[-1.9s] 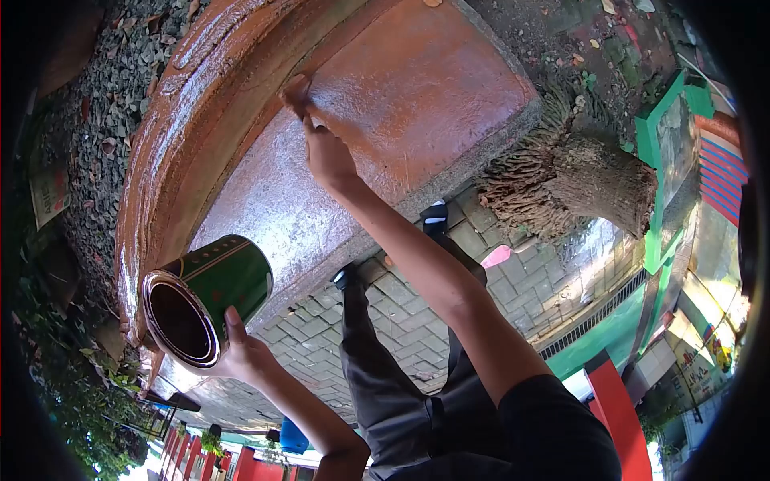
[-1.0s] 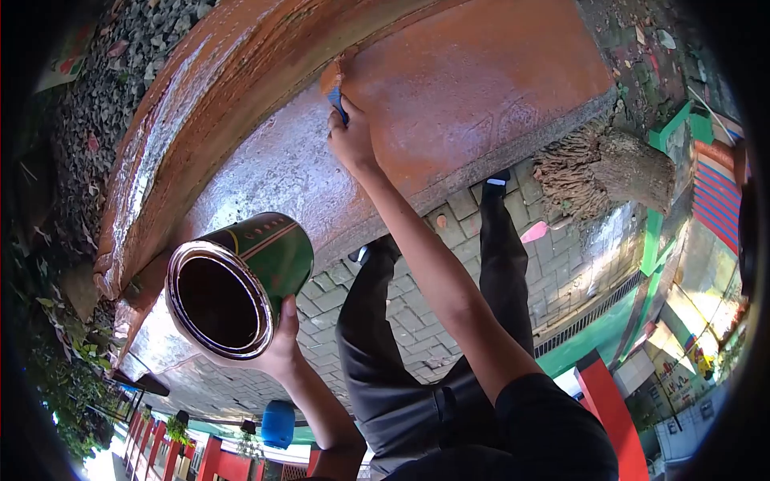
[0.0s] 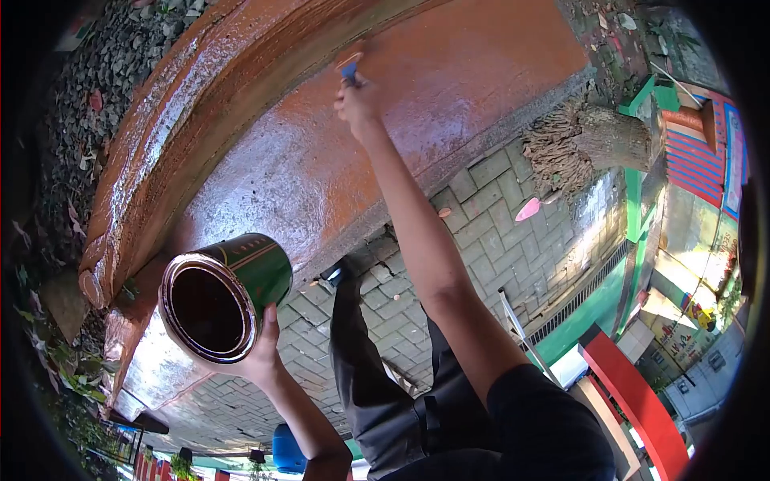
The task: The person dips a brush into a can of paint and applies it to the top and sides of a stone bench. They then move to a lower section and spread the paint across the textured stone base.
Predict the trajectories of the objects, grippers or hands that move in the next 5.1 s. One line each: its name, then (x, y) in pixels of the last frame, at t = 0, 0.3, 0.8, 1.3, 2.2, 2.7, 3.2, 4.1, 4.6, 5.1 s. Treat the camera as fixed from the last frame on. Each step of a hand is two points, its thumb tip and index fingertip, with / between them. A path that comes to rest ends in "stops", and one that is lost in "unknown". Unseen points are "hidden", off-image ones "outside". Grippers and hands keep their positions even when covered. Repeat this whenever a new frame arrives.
green paint can: (225, 295) (237, 305) (309, 241) (286, 244) (234, 334) outside hidden hidden hidden hidden
blue-handled paintbrush: (349, 71) (378, 74) (319, 97) (316, 94) (376, 160) (658, 431) hidden hidden hidden hidden
left hand: (267, 305)/(165, 318) (270, 315)/(172, 321) (349, 249)/(213, 248) (327, 253)/(196, 245) (277, 341)/(159, 337) outside unknown
right hand: (341, 78)/(340, 82) (369, 89)/(364, 81) (327, 126)/(326, 110) (315, 111)/(313, 100) (384, 194)/(374, 181) (639, 456)/(661, 423) unknown

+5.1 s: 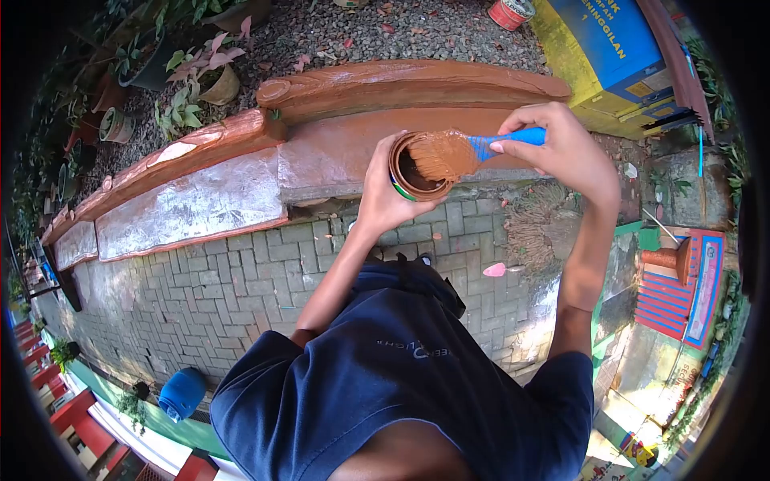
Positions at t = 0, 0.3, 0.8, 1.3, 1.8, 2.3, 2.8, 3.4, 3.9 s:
green paint can: (419, 168) (414, 155) (446, 188) (500, 229) (572, 227) (599, 180) (610, 175) (615, 220) (590, 273)
blue-handled paintbrush: (469, 149) (457, 147) (510, 211) (557, 262) (599, 262) (621, 211) (629, 196) (640, 215) (623, 265)
left hand: (440, 196)/(406, 134) (430, 184)/(409, 123) (462, 222)/(447, 157) (514, 259)/(507, 196) (573, 258)/(583, 203) (603, 207)/(603, 160) (615, 199)/(611, 152) (624, 229)/(612, 199) (601, 279)/(587, 254)
right hand: (494, 150)/(507, 148) (484, 152)/(492, 157) (541, 227)/(542, 228) (580, 283)/(578, 277) (609, 286)/(607, 281) (631, 232)/(630, 230) (640, 214)/(639, 210) (651, 224)/(651, 218) (636, 270)/(637, 264)

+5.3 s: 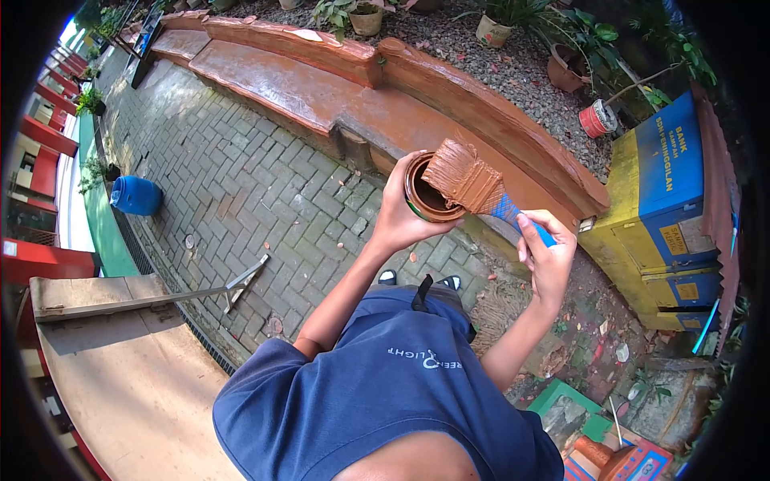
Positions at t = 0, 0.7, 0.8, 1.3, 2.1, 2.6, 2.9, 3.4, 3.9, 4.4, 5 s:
green paint can: (433, 189) (446, 184) (443, 183) (426, 197) (433, 193) (425, 182) (425, 178) (426, 172) (406, 156) (386, 140) (359, 75)
blue-handled paintbrush: (488, 194) (508, 190) (504, 195) (475, 217) (491, 210) (480, 200) (475, 196) (491, 182) (482, 168) (437, 137) (403, 64)
left hand: (459, 221)/(425, 153) (467, 215)/(438, 148) (467, 216)/(437, 150) (449, 226)/(423, 165) (451, 222)/(427, 163) (445, 210)/(416, 152) (445, 208)/(417, 149) (445, 199)/(416, 142) unknown
right hand: (523, 218)/(522, 217) (538, 222)/(538, 220) (534, 226)/(533, 227) (494, 250)/(503, 225) (495, 238)/(497, 241) (486, 231)/(496, 235) (482, 225)/(492, 229) (494, 216)/(502, 219) (487, 201)/(495, 211) (450, 165)/(454, 179) (411, 81)/(415, 90)

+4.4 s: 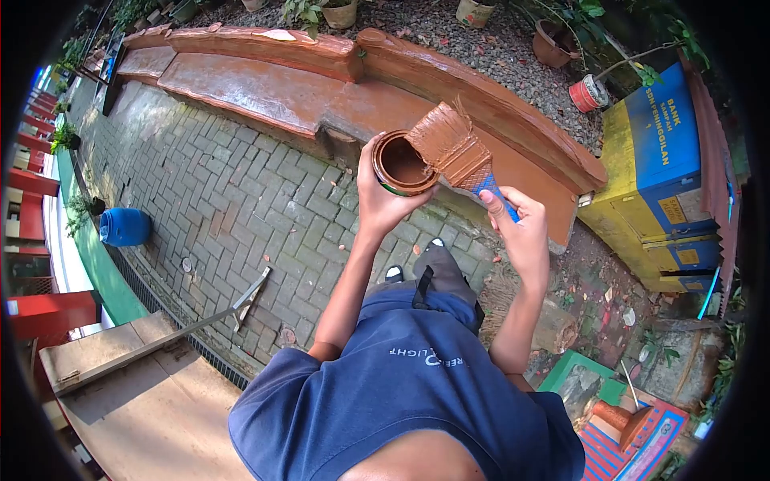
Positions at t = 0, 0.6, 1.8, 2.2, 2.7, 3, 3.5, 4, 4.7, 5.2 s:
green paint can: (404, 164) (358, 84) (290, 92) (294, 93) (311, 90) (324, 92) (356, 91) (322, 88) (305, 76) (298, 73)
blue-handled paintbrush: (466, 161) (408, 69) (370, 78) (373, 79) (399, 90) (430, 107) (468, 128) (420, 98) (422, 101) (364, 78)
left hand: (436, 188)/(386, 134) (386, 101)/(340, 64) (302, 98)/(277, 86) (304, 99)/(280, 87) (321, 96)/(296, 82) (332, 99)/(310, 81) (361, 98)/(342, 77) (326, 95)/(309, 76) (310, 83)/(293, 65) (305, 79)/(286, 65)
right hand: (484, 195)/(485, 205) (422, 90)/(425, 99) (371, 81)/(375, 86) (375, 82)/(378, 86) (399, 94)/(401, 100) (428, 111)/(429, 117) (469, 130)/(464, 133) (418, 97)/(412, 98) (419, 100)/(418, 105) (362, 80)/(363, 84)

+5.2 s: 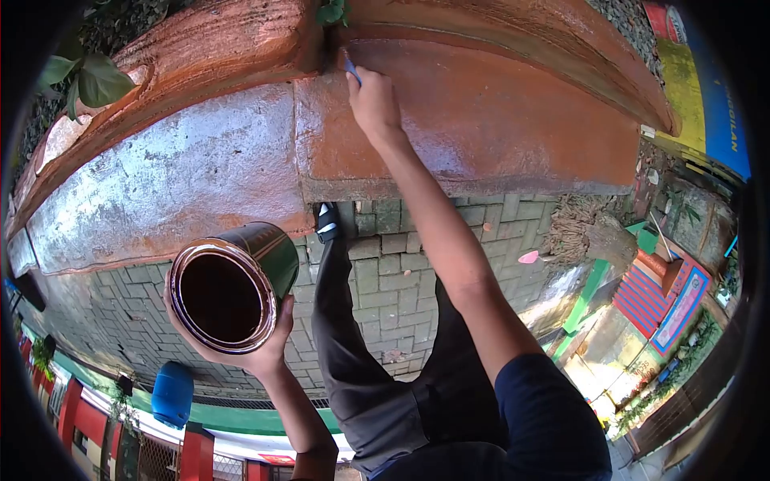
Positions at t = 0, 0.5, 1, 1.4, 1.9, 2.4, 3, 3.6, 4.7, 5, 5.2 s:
green paint can: (231, 289) (263, 263) (256, 282) (205, 294) (362, 253) (574, 162) (618, 196) (654, 195) outside outside outside
blue-handled paintbrush: (349, 64) (521, 77) (379, 54) (384, 50) (541, 85) (623, 122) (626, 124) (641, 132) (657, 358) (642, 390) (629, 436)
left hand: (277, 299)/(167, 297) (312, 270)/(186, 271) (296, 288)/(185, 294) (234, 296)/(150, 311) (384, 259)/(303, 265) (583, 175)/(574, 150) (619, 209)/(630, 188) (660, 199)/(656, 197) outside outside outside
right hand: (350, 74)/(356, 80) (524, 90)/(519, 101) (382, 58)/(373, 71) (391, 57)/(402, 72) (545, 93)/(543, 99) (625, 127)/(623, 131) (628, 131)/(626, 131) (641, 132)/(638, 133) (650, 370)/(652, 359) (631, 401)/(634, 391) (616, 444)/(625, 433)

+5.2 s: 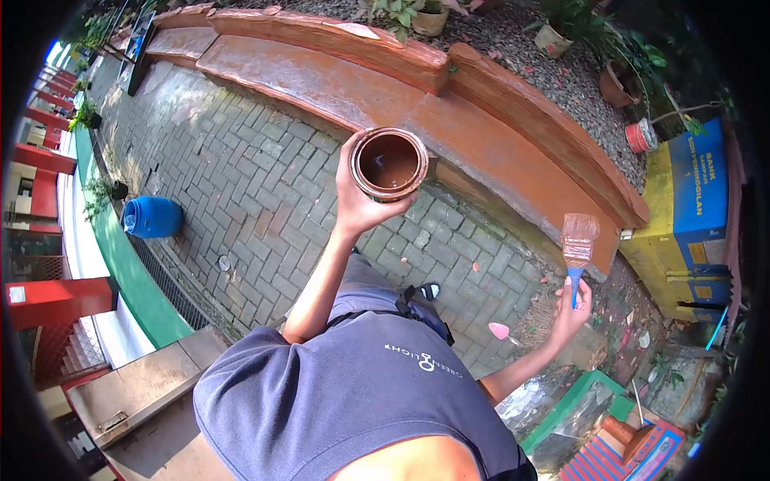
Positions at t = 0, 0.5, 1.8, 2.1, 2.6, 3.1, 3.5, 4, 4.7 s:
green paint can: (389, 165) (189, 140) (102, 109) (106, 102) (117, 79) (132, 72) (160, 76) (180, 84) (178, 85)
blue-handled paintbrush: (577, 256) (290, 76) (96, 99) (103, 98) (115, 77) (128, 70) (158, 73) (177, 82) (178, 79)
left hand: (415, 194)/(370, 131) (206, 150)/(178, 127) (107, 108)/(99, 107) (111, 100)/(104, 99) (119, 81)/(116, 76) (131, 77)/(134, 67) (159, 81)/(162, 70) (181, 89)/(180, 78) (178, 87)/(180, 77)
right hand: (568, 281)/(576, 278) (293, 93)/(308, 89) (97, 95)/(99, 91) (105, 96)/(106, 94) (114, 77)/(118, 75) (127, 71)/(129, 71) (157, 73)/(159, 72) (177, 82)/(179, 82) (178, 79)/(181, 80)

